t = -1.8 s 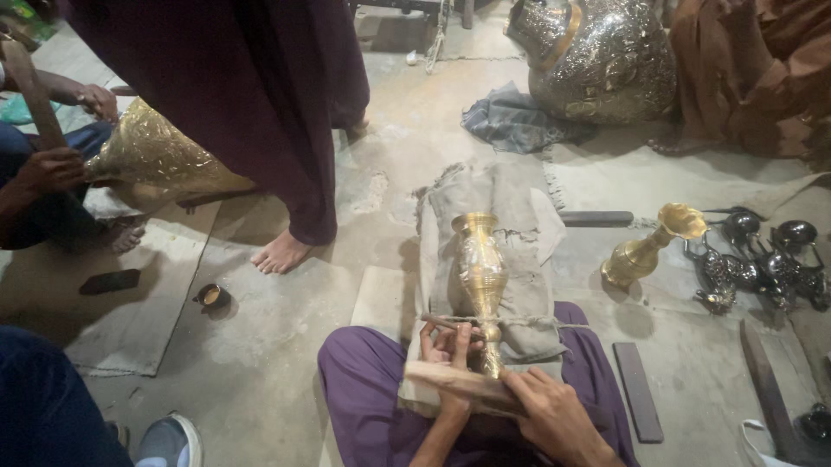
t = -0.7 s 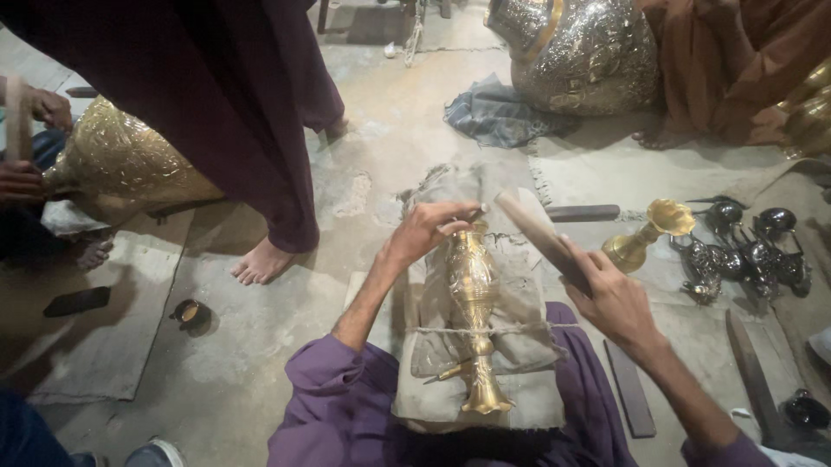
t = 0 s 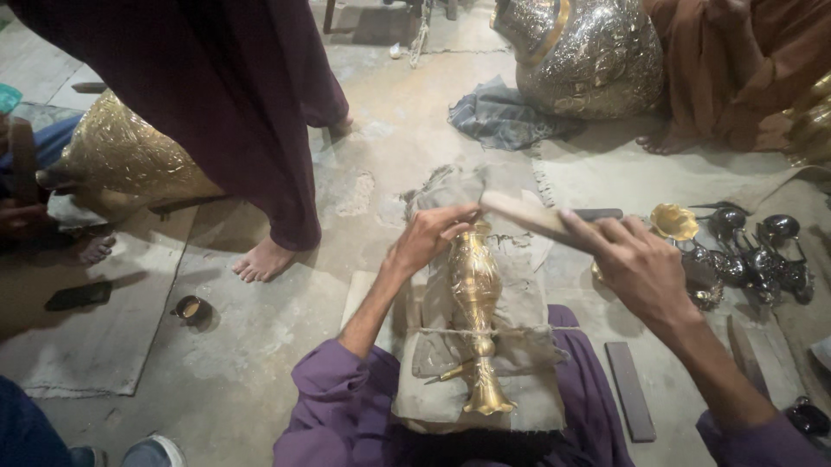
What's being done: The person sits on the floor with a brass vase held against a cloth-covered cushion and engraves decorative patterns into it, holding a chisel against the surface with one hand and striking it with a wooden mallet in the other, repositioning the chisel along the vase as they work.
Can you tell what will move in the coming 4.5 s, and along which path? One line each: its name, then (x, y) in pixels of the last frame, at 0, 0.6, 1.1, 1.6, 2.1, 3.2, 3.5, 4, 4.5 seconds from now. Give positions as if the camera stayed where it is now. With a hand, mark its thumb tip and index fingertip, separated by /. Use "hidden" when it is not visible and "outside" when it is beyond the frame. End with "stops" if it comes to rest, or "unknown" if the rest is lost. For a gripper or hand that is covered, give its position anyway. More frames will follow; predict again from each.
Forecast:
flat wooden mallet: (571, 231) (577, 218) (573, 212) (569, 209) (582, 218) (574, 232) (574, 211) (580, 216) (582, 217)
right hand: (596, 248)/(574, 212) (587, 230)/(565, 190) (590, 231)/(571, 183) (585, 227)/(562, 185) (591, 222)/(554, 196) (595, 251)/(557, 213) (596, 249)/(582, 194) (599, 231)/(571, 189) (597, 227)/(564, 196)

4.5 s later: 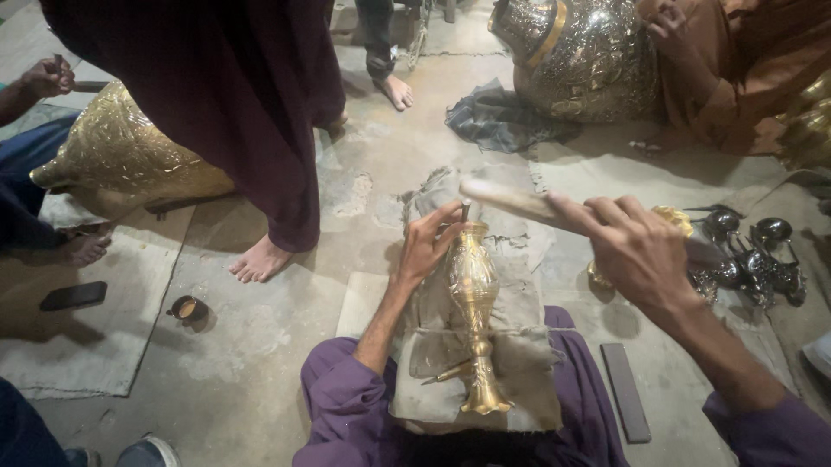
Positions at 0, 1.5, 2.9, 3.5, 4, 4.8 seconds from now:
flat wooden mallet: (578, 218) (496, 393) (579, 256) (571, 214) (565, 212) (571, 218)
small metal chisel: (465, 210) (428, 323) (480, 214) (471, 210) (466, 210) (465, 212)
left hand: (464, 225)/(463, 199) (447, 329)/(430, 317) (471, 234)/(487, 209) (465, 225)/(469, 198) (463, 226)/(463, 200) (461, 228)/(462, 200)
right hand: (592, 228)/(560, 197) (524, 424)/(510, 385) (588, 269)/(580, 233) (584, 248)/(588, 194) (581, 236)/(569, 188) (585, 230)/(570, 195)

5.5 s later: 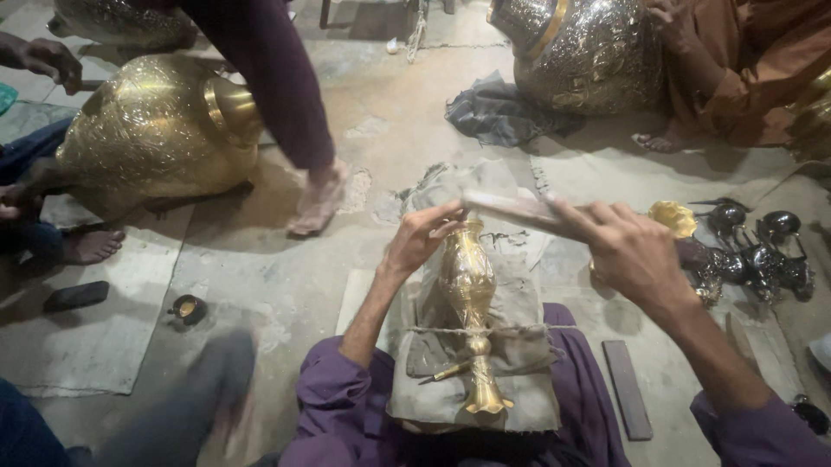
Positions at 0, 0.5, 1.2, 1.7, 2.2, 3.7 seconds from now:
flat wooden mallet: (571, 224) (572, 224) (575, 243) (579, 225) (580, 223) (477, 407)
small metal chisel: (464, 211) (458, 209) (475, 206) (466, 206) (464, 206) (428, 321)
left hand: (461, 226)/(461, 199) (456, 225)/(455, 197) (470, 222)/(477, 195) (462, 222)/(460, 194) (463, 222)/(461, 193) (445, 328)/(422, 313)
right hand: (597, 235)/(553, 204) (593, 233)/(553, 202) (591, 250)/(558, 217) (596, 229)/(558, 198) (592, 229)/(556, 197) (511, 417)/(492, 389)

